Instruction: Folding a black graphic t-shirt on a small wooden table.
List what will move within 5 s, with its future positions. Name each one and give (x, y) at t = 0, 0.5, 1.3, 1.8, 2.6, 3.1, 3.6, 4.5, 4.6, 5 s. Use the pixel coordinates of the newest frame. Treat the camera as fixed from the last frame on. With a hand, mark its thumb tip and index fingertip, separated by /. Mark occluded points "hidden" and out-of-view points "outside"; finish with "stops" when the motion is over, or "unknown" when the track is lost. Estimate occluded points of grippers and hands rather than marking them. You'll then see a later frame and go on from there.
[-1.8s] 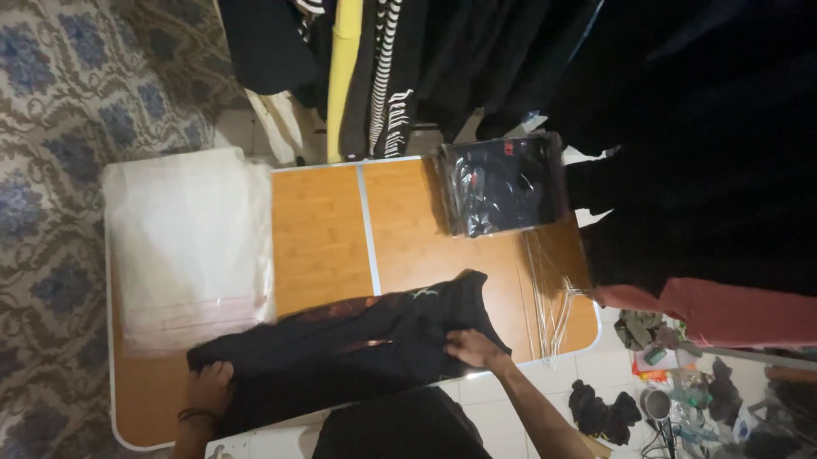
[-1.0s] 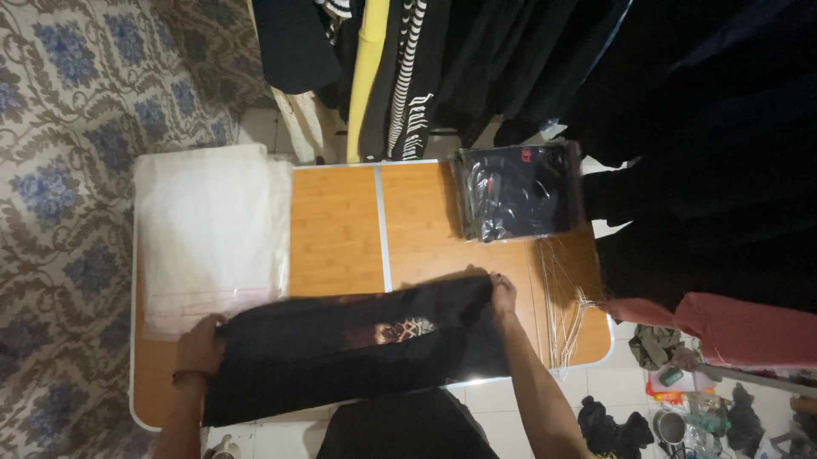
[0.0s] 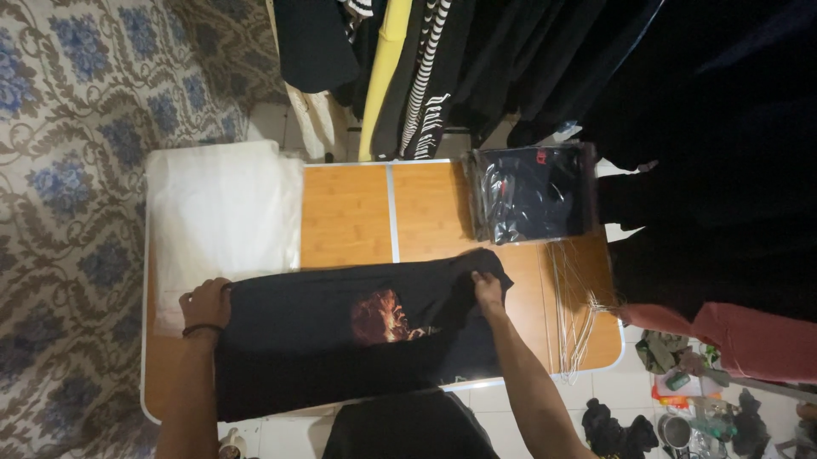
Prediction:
left hand: (226, 289)/(226, 284) (215, 320)/(224, 306) (215, 343)/(217, 327) (243, 393)/(250, 372) (250, 334)/(241, 339) (248, 331)/(241, 334) (265, 314)/(256, 316) (240, 296)/(230, 312) (230, 297)/(227, 314) (260, 311)/(243, 313)
right hand: (471, 273)/(479, 274) (494, 303)/(490, 312) (472, 325)/(476, 329) (483, 341)/(486, 327) (488, 283)/(494, 288) (499, 278)/(500, 287) (495, 282)/(496, 290) (500, 279)/(502, 283) (499, 279)/(500, 282) (487, 294)/(489, 298)

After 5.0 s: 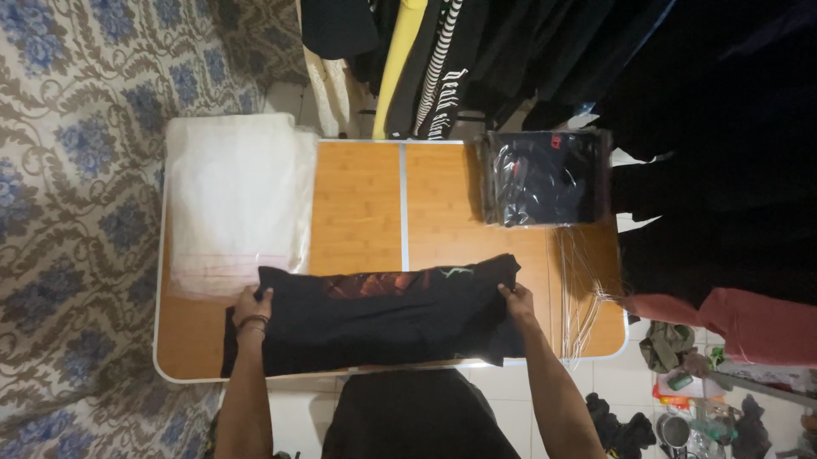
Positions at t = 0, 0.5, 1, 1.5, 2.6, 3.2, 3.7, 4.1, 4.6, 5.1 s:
black graphic t-shirt: (380, 320) (378, 319) (375, 314) (377, 311) (380, 288) (379, 306) (379, 316) stops
left hand: (272, 286)/(256, 287) (254, 284)/(230, 283) (312, 341)/(299, 312) (272, 323)/(273, 316) (239, 245)/(241, 237) (236, 285)/(242, 276) (242, 292)/(237, 286) (273, 311)/(279, 278) (415, 315)/(423, 289) (438, 304)/(428, 313)
right hand: (498, 285)/(500, 289) (499, 283)/(499, 285) (487, 312)/(492, 317) (497, 305)/(492, 305) (504, 206)/(503, 209) (506, 288)/(507, 294) (499, 313)/(495, 317) (487, 337)/(493, 329) (474, 344)/(482, 352) (476, 328)/(476, 327)

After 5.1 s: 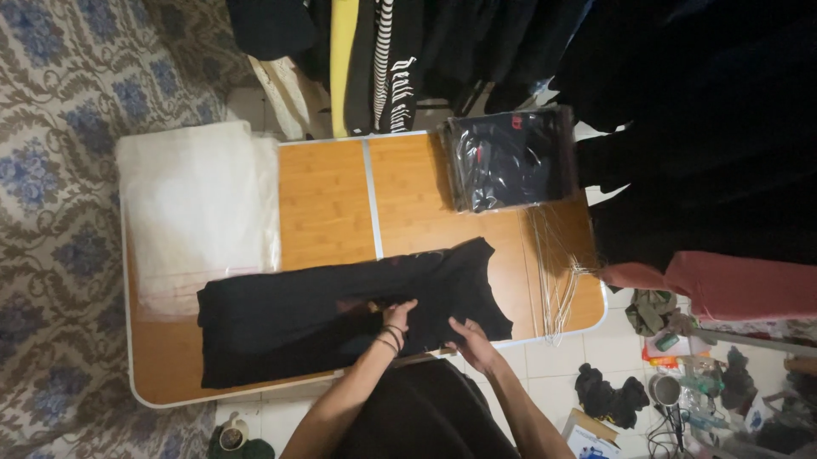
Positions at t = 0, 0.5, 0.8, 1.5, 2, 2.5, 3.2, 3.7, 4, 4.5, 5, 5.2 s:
black graphic t-shirt: (355, 315) (358, 315) (352, 318) (355, 314) (355, 313) (353, 311) (355, 310) (350, 312) (348, 314) (360, 307) stops
left hand: (419, 298)/(411, 308) (419, 305)/(421, 301) (416, 327)/(406, 323) (398, 330)/(382, 311) (394, 343)/(401, 324) (403, 311)/(392, 303) (399, 280)/(391, 281) (410, 295)/(395, 263) (410, 298)/(394, 261) (400, 288)/(388, 255) (252, 319)/(215, 319) (256, 317)/(220, 314)
right hand: (455, 319)/(457, 317) (459, 319)/(455, 325) (448, 325)/(462, 322) (460, 325)/(469, 320) (467, 340)/(453, 328) (454, 311)/(457, 316) (454, 276)/(461, 276) (422, 288)/(436, 260) (426, 288)/(438, 260) (437, 277)/(451, 250) (422, 300)/(433, 271) (423, 300)/(432, 273)

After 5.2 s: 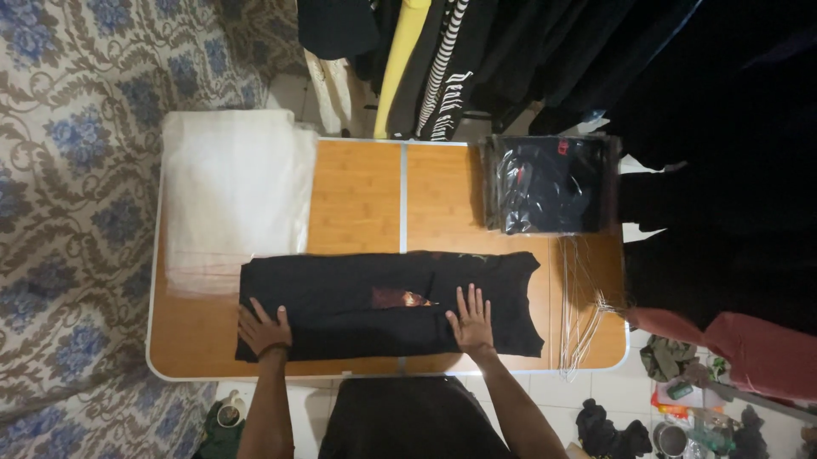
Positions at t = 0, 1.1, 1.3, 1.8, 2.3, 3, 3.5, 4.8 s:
left hand: (282, 305)/(248, 297) (265, 262)/(257, 261) (264, 257)/(254, 255) (259, 255)/(253, 254) (245, 255)/(226, 249) (270, 298)/(238, 305) (273, 300)/(253, 298) (296, 323)/(283, 309)
right hand: (448, 312)/(461, 287) (457, 319)/(472, 297) (458, 319)/(472, 296) (459, 321)/(471, 298) (455, 320)/(472, 296) (448, 319)/(463, 296) (445, 318)/(461, 294) (316, 333)/(323, 319)

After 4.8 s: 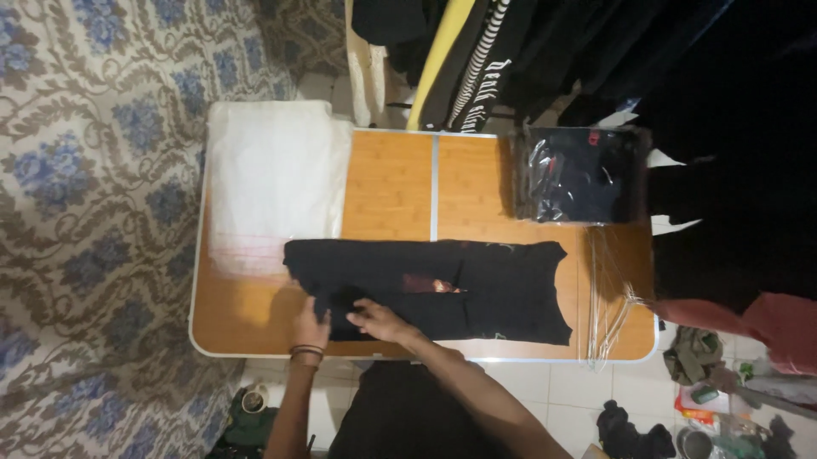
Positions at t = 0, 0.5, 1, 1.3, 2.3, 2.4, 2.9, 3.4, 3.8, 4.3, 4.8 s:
black graphic t-shirt: (429, 291) (433, 296) (436, 294) (439, 292) (436, 292) (437, 291) (451, 287) (449, 288) (456, 287) (451, 286) (441, 289)
left hand: (327, 308)/(314, 294) (342, 339)/(344, 310) (298, 267)/(312, 286) (328, 266)/(323, 267) (321, 265)/(312, 255) (324, 266)/(309, 251) (386, 270)/(374, 243) (353, 258)/(355, 240) (381, 255)/(368, 229) (315, 246)/(316, 239) (387, 270)/(354, 233)
right hand: (348, 316)/(353, 305) (329, 302)/(350, 293) (325, 319)/(331, 302) (326, 326)/(325, 308) (327, 332)/(326, 308) (329, 330)/(326, 312) (364, 317)/(361, 309) (392, 320)/(403, 311) (389, 319)/(395, 321) (347, 315)/(355, 305) (316, 338)/(322, 330)

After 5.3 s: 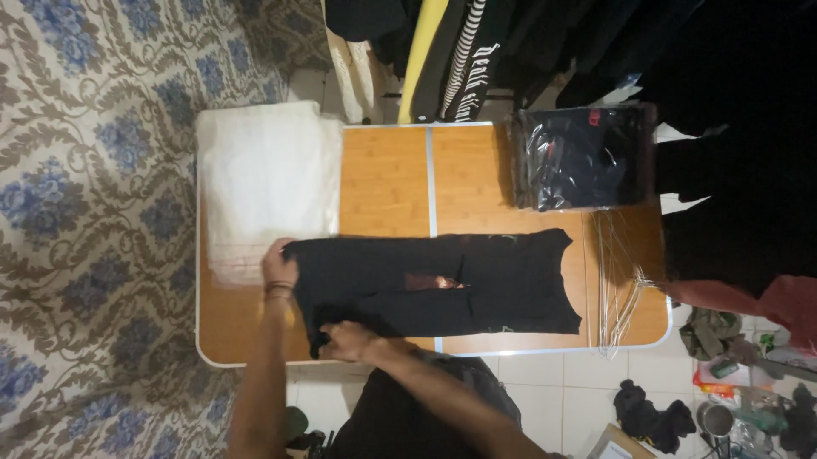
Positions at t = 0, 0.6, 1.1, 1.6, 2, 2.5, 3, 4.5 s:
black graphic t-shirt: (434, 287) (429, 288) (424, 287) (428, 272) (425, 268) (423, 260) (417, 251) (384, 189)
left hand: (294, 249)/(293, 240) (313, 266)/(315, 253) (326, 270)/(330, 256) (312, 227)/(310, 225) (291, 220)/(295, 219) (282, 216)/(277, 210) (262, 210)/(253, 212) (147, 251)/(150, 265)
right hand: (323, 352)/(325, 330) (469, 287)/(474, 257) (495, 269)/(499, 259) (507, 186)/(522, 179) (517, 187)/(535, 178) (533, 182)/(540, 156) (545, 168)/(554, 148) (574, 231)/(575, 229)

